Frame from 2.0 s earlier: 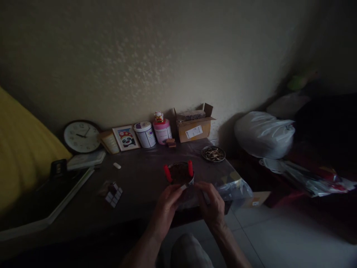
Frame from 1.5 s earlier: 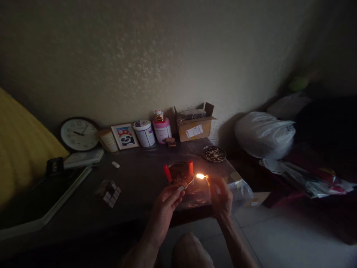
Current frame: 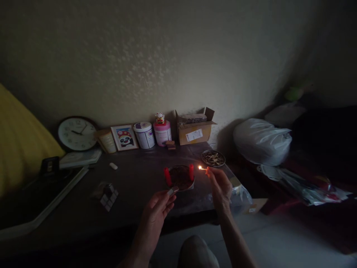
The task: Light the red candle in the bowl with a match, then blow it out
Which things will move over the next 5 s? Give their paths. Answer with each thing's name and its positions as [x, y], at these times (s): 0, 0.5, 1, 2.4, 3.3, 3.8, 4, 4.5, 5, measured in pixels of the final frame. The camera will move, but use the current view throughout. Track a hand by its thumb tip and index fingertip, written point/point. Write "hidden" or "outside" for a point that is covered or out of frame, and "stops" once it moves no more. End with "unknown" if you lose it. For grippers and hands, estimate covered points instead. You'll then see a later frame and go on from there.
small brown matchbox: [173, 191] [172, 191] [171, 191] [171, 191] [173, 193] [174, 193] [174, 193] [176, 195] [172, 213]
wooden match: [204, 169] [197, 165] [195, 165] [196, 165] [224, 165] [212, 161] hidden hidden hidden
left hand: [168, 191]/[171, 189] [167, 192]/[170, 190] [168, 191]/[171, 190] [167, 192]/[171, 191] [171, 192]/[174, 191] [172, 193]/[173, 192] [172, 193]/[173, 193] [172, 195]/[172, 196] [171, 213]/[169, 208]
right hand: [208, 171]/[208, 171] [203, 167]/[203, 168] [201, 166]/[201, 167] [201, 166]/[201, 168] [227, 168]/[229, 172] [213, 163]/[213, 164] [211, 159]/[209, 160] [213, 159]/[212, 158] [180, 213]/[176, 208]

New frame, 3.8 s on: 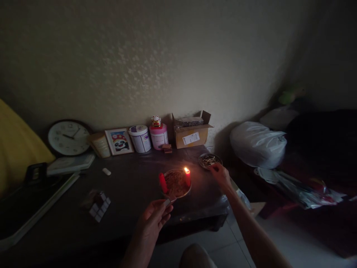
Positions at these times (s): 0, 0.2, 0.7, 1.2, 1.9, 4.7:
small brown matchbox: [169, 202] [169, 201] [171, 203] [167, 223] [157, 243] hidden
left hand: [166, 202]/[168, 200] [166, 202]/[168, 201] [166, 203]/[167, 204] [166, 224]/[164, 217] [155, 246]/[157, 230] unknown
right hand: [210, 167]/[210, 168] [208, 163]/[206, 164] [210, 163]/[209, 162] [176, 223]/[171, 216] [158, 254]/[157, 239] [190, 196]/[183, 201]

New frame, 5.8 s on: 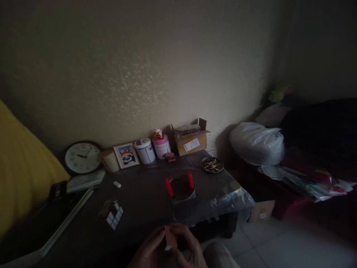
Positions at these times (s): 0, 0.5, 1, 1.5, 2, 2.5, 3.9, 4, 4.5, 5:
small brown matchbox: [170, 238] [165, 234] [161, 232] [157, 234] [158, 246] [159, 253] [155, 246] [155, 246] [157, 249] [156, 243]
left hand: [166, 230]/[169, 233] [158, 233]/[165, 225] [154, 229]/[161, 215] [154, 228]/[161, 216] [157, 230]/[165, 231] [160, 233]/[168, 241] [155, 233]/[162, 230] [155, 234]/[160, 233] [158, 234]/[162, 239] [154, 233]/[165, 223]
right hand: [173, 248]/[172, 233] [168, 245]/[168, 225] [163, 241]/[165, 219] [167, 232]/[164, 222] [168, 230]/[164, 232] [171, 235]/[169, 238] [167, 229]/[160, 229] [166, 230]/[156, 229] [167, 235]/[167, 237] [172, 221]/[170, 223]

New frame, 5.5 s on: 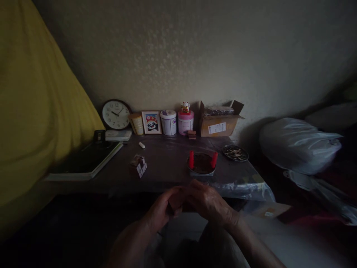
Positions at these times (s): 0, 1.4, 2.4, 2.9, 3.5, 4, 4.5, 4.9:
small brown matchbox: [177, 200] [182, 192] [185, 198] [190, 199] [193, 201] [193, 202] [195, 200] [192, 196]
left hand: [179, 188]/[184, 190] [177, 186]/[182, 184] [187, 201]/[186, 189] [190, 203]/[190, 192] [194, 204]/[191, 193] [194, 202]/[191, 195] [193, 201]/[190, 197] [191, 197]/[189, 196]

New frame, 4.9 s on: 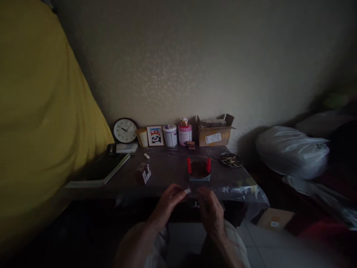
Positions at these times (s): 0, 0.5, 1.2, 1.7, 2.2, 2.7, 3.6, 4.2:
small brown matchbox: [186, 191] [186, 189] [181, 185] [181, 186] [180, 185] stops
wooden match: hidden [203, 186] [215, 171] [218, 168] [218, 163] [215, 159] stops
left hand: [185, 191]/[184, 192] [183, 189]/[182, 191] [178, 185]/[177, 188] [179, 185]/[180, 187] [179, 185]/[179, 187] stops
right hand: [201, 196]/[198, 193] [207, 187]/[204, 186] [221, 173]/[218, 175] [223, 170]/[221, 171] [222, 165]/[220, 165] [219, 162]/[218, 163] [215, 160]/[215, 162] [216, 160]/[216, 161]

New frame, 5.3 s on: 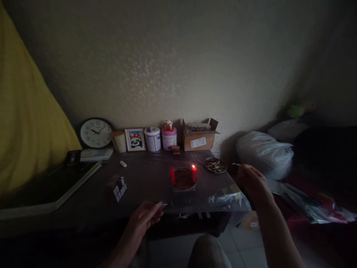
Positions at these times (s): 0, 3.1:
small brown matchbox: [161, 205] [161, 219]
right hand: [241, 165]/[238, 171] [161, 227]/[162, 214]

